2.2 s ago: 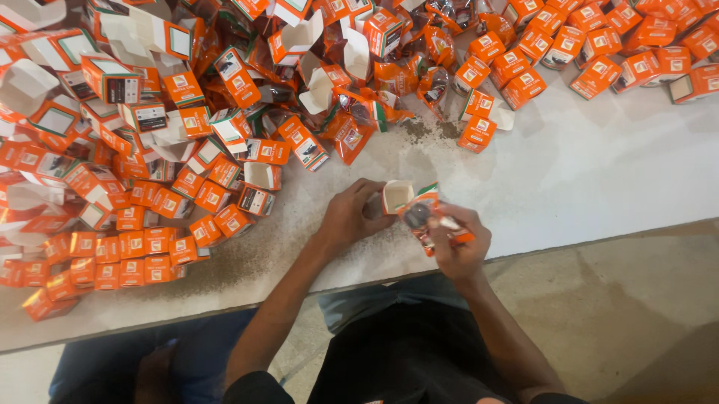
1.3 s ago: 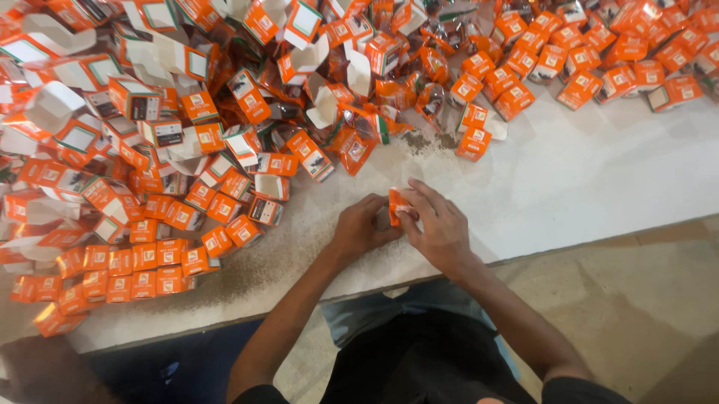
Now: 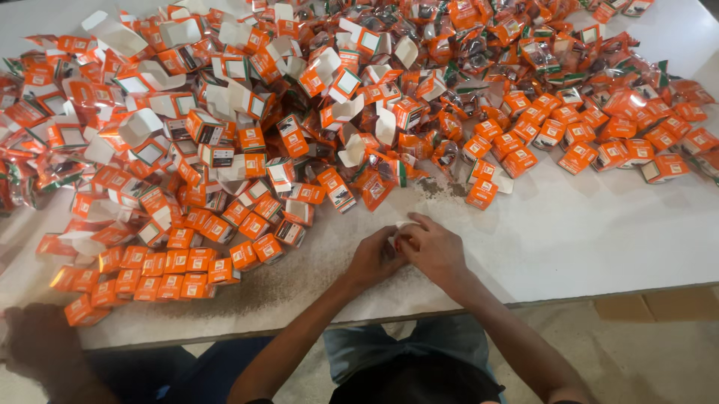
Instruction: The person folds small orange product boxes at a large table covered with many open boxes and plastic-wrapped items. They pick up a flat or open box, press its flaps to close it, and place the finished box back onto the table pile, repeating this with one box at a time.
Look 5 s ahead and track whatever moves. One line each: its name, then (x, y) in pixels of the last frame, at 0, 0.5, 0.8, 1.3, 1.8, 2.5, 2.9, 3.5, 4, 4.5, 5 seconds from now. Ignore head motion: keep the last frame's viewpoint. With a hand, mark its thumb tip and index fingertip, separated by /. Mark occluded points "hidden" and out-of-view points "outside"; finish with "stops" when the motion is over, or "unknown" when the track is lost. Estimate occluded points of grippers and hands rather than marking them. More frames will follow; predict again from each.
small orange product box: (404, 239) (409, 239) (414, 240) (416, 234) (416, 247) (416, 244) (416, 245) (421, 245) (513, 211) (586, 199) (586, 199)
small orange product box: (485, 173) (485, 173) (485, 173) (485, 173) (485, 173) (485, 173) (485, 173) (485, 173) (485, 173) (478, 167) (387, 226)
left hand: (410, 259)/(400, 233) (404, 252)/(398, 226) (411, 253)/(413, 231) (406, 254)/(415, 236) (410, 254)/(415, 245) (410, 254)/(414, 245) (409, 264)/(411, 254) (405, 263)/(413, 247) (403, 264)/(412, 247) (402, 257)/(410, 244) (393, 253)/(390, 222)
right hand: (402, 244)/(401, 238) (403, 262)/(408, 237) (419, 259)/(428, 231) (419, 259)/(417, 237) (425, 261)/(425, 243) (424, 254)/(424, 243) (423, 261)/(421, 251) (421, 265)/(419, 257) (481, 225)/(491, 201) (465, 173)/(485, 148) (405, 219)/(396, 206)

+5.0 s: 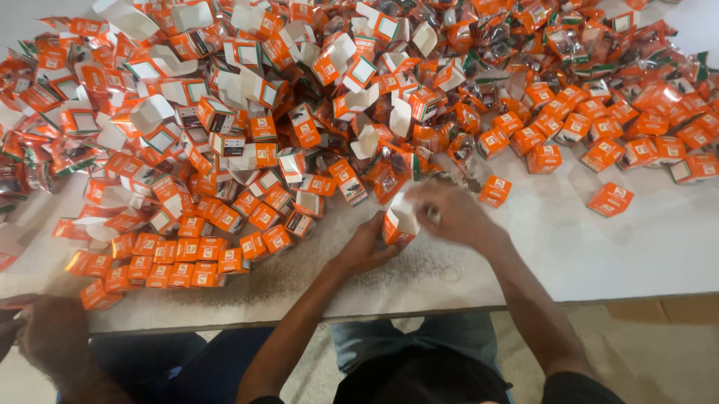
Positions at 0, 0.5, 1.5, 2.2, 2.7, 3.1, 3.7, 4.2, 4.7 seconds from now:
small orange product box: (400, 222) (396, 228) (413, 245) (419, 253) (419, 248) (418, 238) (415, 234) (414, 245) (409, 243)
plastic-wrapped part: hidden (420, 178) (425, 249) (418, 255) (418, 246) (417, 242) hidden hidden hidden
left hand: (404, 248)/(402, 216) (402, 247)/(397, 217) (417, 266)/(418, 229) (420, 268)/(428, 234) (418, 269)/(412, 232) (417, 259)/(409, 220) (409, 262)/(412, 232) (408, 259)/(406, 249) (408, 262)/(408, 250)
right hand: (418, 214)/(408, 200) (425, 190)/(430, 179) (417, 249)/(420, 238) (424, 256)/(423, 241) (419, 272)/(423, 248) (416, 273)/(418, 243) (416, 264)/(416, 236) (420, 259)/(427, 259) (417, 256)/(416, 245)

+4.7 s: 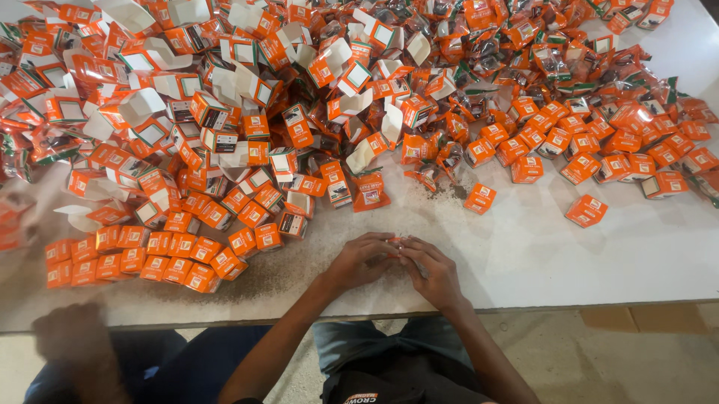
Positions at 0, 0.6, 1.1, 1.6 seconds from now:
small orange product box: (397, 246) (400, 257) (453, 211) (456, 195)
small orange product box: (480, 199) (480, 199) (480, 201) (496, 192)
orange plastic packet: (370, 192) (370, 192) (370, 192) (348, 188)
left hand: (395, 264)/(396, 252) (388, 271)/(392, 260) (366, 228)/(362, 204) (349, 207)/(337, 175)
right hand: (403, 259)/(403, 248) (405, 265)/(403, 256) (446, 242)/(449, 216) (372, 233)/(371, 201)

